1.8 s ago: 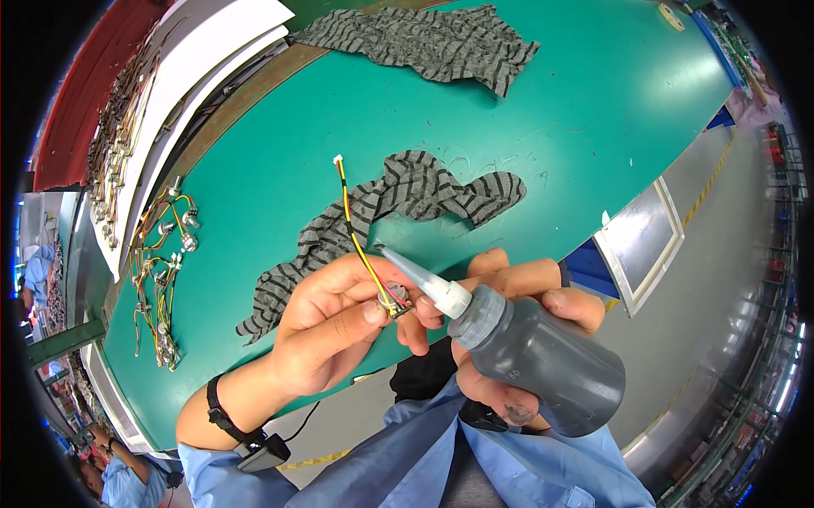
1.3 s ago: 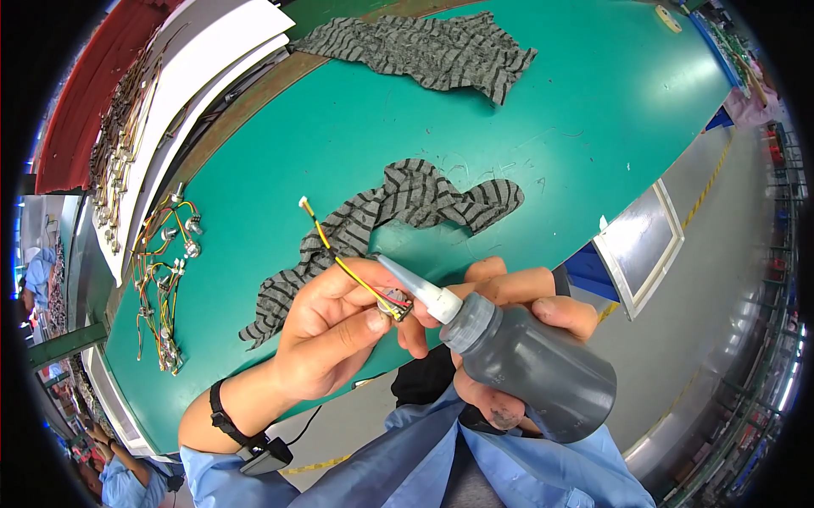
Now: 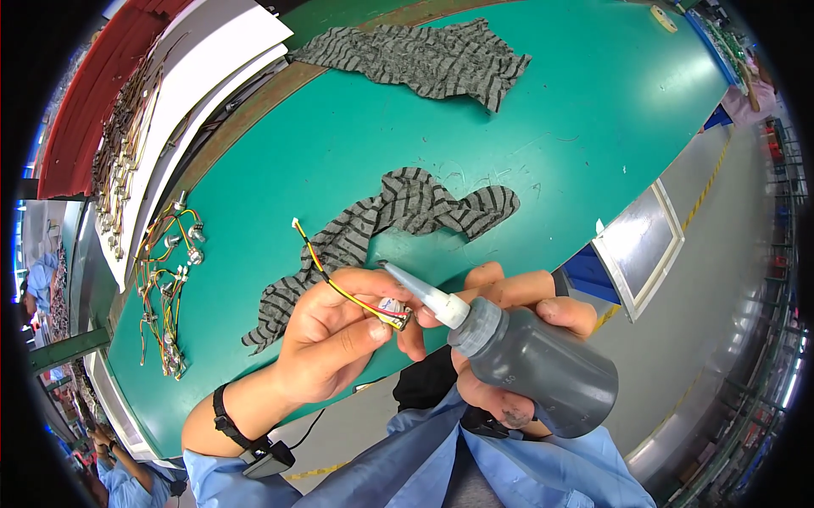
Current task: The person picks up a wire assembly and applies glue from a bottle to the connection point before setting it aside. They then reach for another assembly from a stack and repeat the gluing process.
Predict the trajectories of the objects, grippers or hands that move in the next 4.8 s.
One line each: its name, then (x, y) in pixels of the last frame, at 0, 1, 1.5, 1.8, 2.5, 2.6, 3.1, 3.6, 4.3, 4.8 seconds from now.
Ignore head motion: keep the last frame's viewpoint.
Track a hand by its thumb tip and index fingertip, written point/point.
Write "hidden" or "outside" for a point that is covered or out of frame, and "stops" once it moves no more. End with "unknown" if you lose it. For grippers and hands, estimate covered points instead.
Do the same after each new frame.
dark glue bottle with nozzle: (528, 361) (512, 194) (667, 194) (641, 209) (644, 184) (641, 175) (633, 177) (645, 175) (664, 184) (653, 172)
potentiometer wire assembly: (325, 266) (299, 216) (295, 209) (273, 219) (93, 190) (90, 150) (137, 85) (152, 89) hidden hidden
right hand: (499, 432)/(572, 302) (440, 216)/(470, 180) (605, 207)/(624, 165) (680, 191)/(614, 188) (688, 172)/(622, 182) (685, 166)/(622, 168) (672, 177)/(619, 152) (683, 177)/(625, 165) (695, 186)/(639, 159) (689, 172)/(636, 157)

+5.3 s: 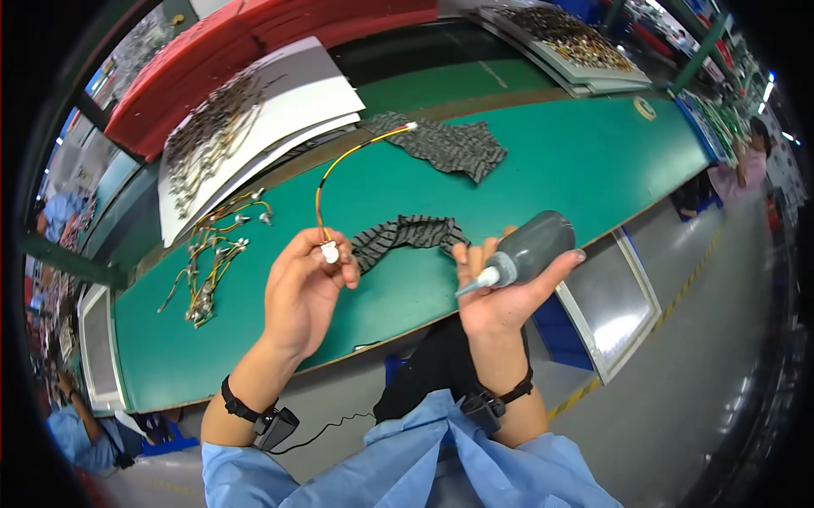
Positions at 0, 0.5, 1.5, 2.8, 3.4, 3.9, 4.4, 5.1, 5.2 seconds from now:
dark glue bottle with nozzle: (528, 250) (525, 266) (481, 293) (493, 283) (505, 277) (534, 297) (517, 308) stops
potentiometer wire assembly: (332, 168) (452, 232) (449, 255) (421, 277) (436, 275) (405, 232) (395, 248) stops
left hand: (319, 253)/(338, 236) (405, 282)/(418, 278) (405, 305)/(414, 279) (423, 334)/(438, 336) (417, 330)/(419, 316) (416, 295)/(419, 278) (421, 307)/(419, 287) (429, 310)/(421, 289) (428, 310)/(421, 289)
right hand: (587, 262)/(519, 241) (579, 281)/(516, 247) (508, 331)/(464, 267) (535, 295)/(455, 282) (543, 289)/(476, 271) (544, 333)/(528, 271) (533, 352)/(521, 278) stops

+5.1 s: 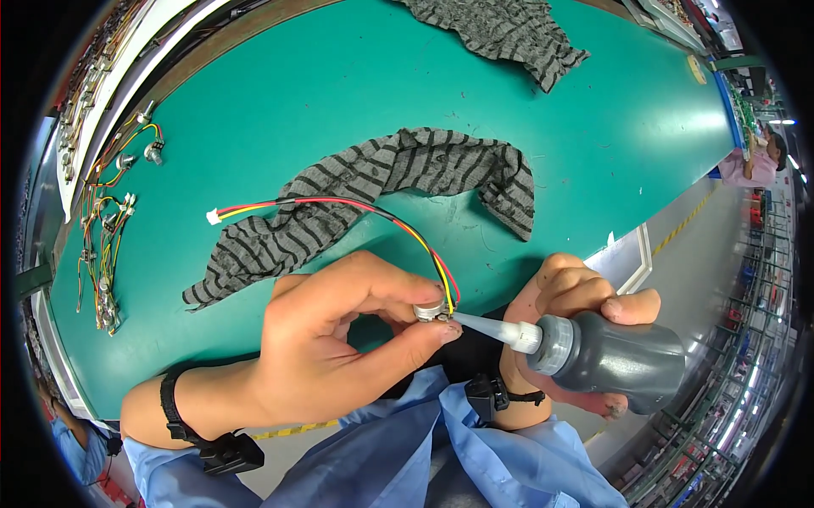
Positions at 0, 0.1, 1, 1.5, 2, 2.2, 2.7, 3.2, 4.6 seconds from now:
potentiometer wire assembly: (369, 208) (369, 208) (369, 210) (375, 209) (374, 207) (379, 211) stops
left hand: (444, 330)/(432, 296) (442, 330)/(430, 296) (442, 332)/(432, 297) (442, 334)/(431, 296) (433, 336)/(428, 297) (428, 340)/(425, 299) (418, 343)/(419, 300) (409, 342)/(412, 305) (404, 342)/(403, 307)
right hand: (616, 438)/(616, 308) (617, 438)/(615, 309) (617, 431)/(616, 307) (618, 430)/(614, 306) (615, 426)/(612, 307) (614, 425)/(611, 306) (613, 425)/(609, 303) stops

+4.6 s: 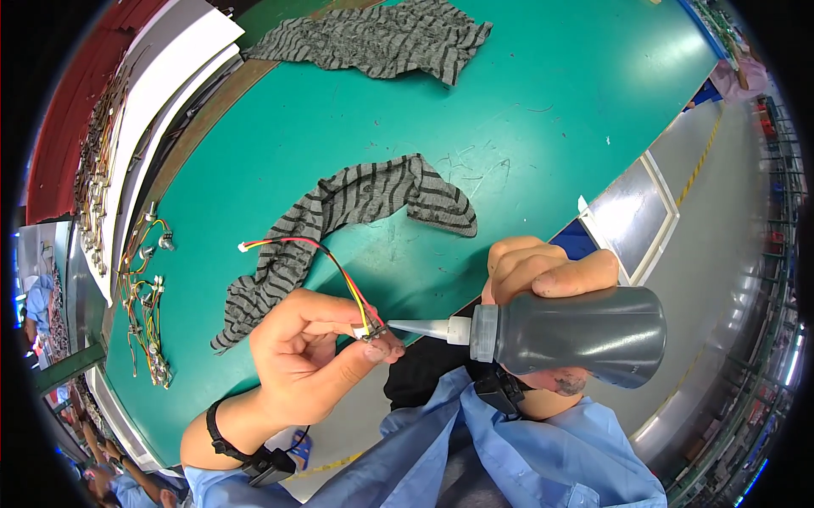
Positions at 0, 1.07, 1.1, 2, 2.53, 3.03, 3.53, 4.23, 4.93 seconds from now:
dark glue bottle with nozzle: (560, 334) (521, 187) (500, 169) (620, 121) (614, 113) (582, 289) (554, 326) (549, 319) (557, 316)
potentiometer wire assembly: (328, 253) (304, 201) (311, 202) (298, 197) (293, 193) (298, 206) (318, 221) stops
left hand: (374, 352)/(360, 323) (351, 285)/(339, 260) (355, 286)/(343, 261) (385, 288)/(372, 263) (373, 275)/(360, 254) (354, 312)/(345, 281) (371, 324)/(356, 294) stops
right hand: (572, 413)/(548, 286) (418, 209)/(449, 184) (407, 201)/(439, 179) (606, 114)/(605, 95) (571, 108)/(580, 79) (613, 336)/(570, 213) (577, 417)/(553, 258) (571, 414)/(544, 257) (582, 415)/(550, 257)

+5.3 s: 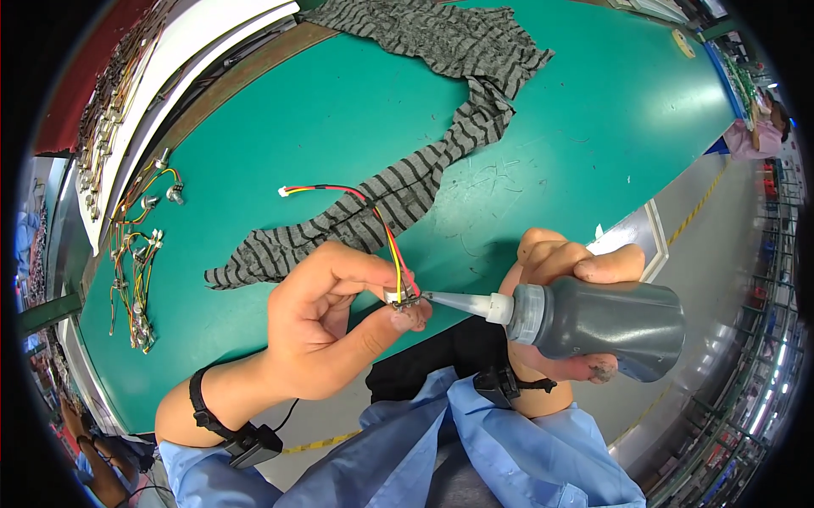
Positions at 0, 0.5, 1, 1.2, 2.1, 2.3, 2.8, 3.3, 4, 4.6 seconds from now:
dark glue bottle with nozzle: (590, 321) (605, 314) (574, 329) (580, 327) (623, 237) (619, 237) (622, 237) (619, 238) (624, 248) (622, 267)
potentiometer wire assembly: (370, 203) (375, 202) (380, 194) (365, 189) outside (150, 5) hidden hidden hidden hidden
left hand: (404, 318)/(397, 285) (401, 320)/(398, 289) (402, 312)/(403, 279) (395, 310)/(394, 272) (100, 69)/(110, 51) (109, 58)/(116, 44) (115, 75)/(119, 62) (119, 93)/(118, 87) (109, 303)/(102, 291) (153, 327)/(148, 325)
right hand: (602, 408)/(589, 270) (620, 397)/(618, 261) (548, 394)/(587, 252) (565, 386)/(596, 244) (629, 231)/(604, 175) (621, 234)/(601, 177) (625, 240)/(601, 175) (628, 237)/(599, 177) (655, 254)/(602, 188) (669, 267)/(600, 251)

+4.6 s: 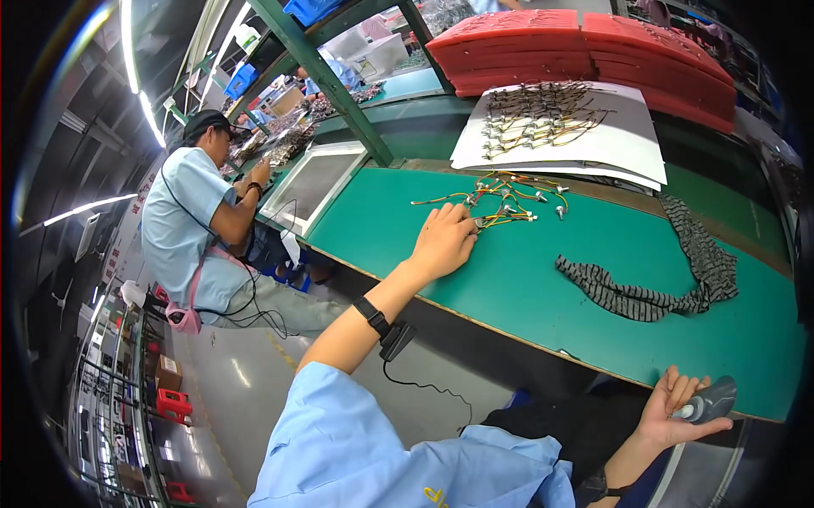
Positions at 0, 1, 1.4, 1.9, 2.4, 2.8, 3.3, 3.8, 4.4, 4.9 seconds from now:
dark glue bottle with nozzle: (710, 403) (701, 381) (696, 348) (682, 358) (691, 373) (693, 376) (687, 390) (700, 407) (706, 398) (702, 421)
long striped cloth strip: (632, 302) (632, 302) (644, 299) (645, 309) (647, 327) (644, 345) (638, 343) (625, 371) (649, 375) (663, 380)
left hand: (473, 236)/(472, 232) (579, 283)/(591, 261) (609, 296)/(606, 285) (621, 308)/(625, 302) (629, 325)/(634, 316) (633, 334)/(638, 330) (641, 325)/(643, 329) (649, 345)/(639, 359) (663, 361)/(667, 358) (658, 382)/(677, 368)
right hand: (729, 421)/(706, 384) (721, 397)/(706, 359) (695, 342)/(692, 324) (678, 349)/(685, 330) (697, 373)/(691, 340) (701, 390)/(693, 345) (692, 411)/(690, 356) (702, 444)/(701, 380) (720, 422)/(708, 377) (704, 455)/(706, 390)

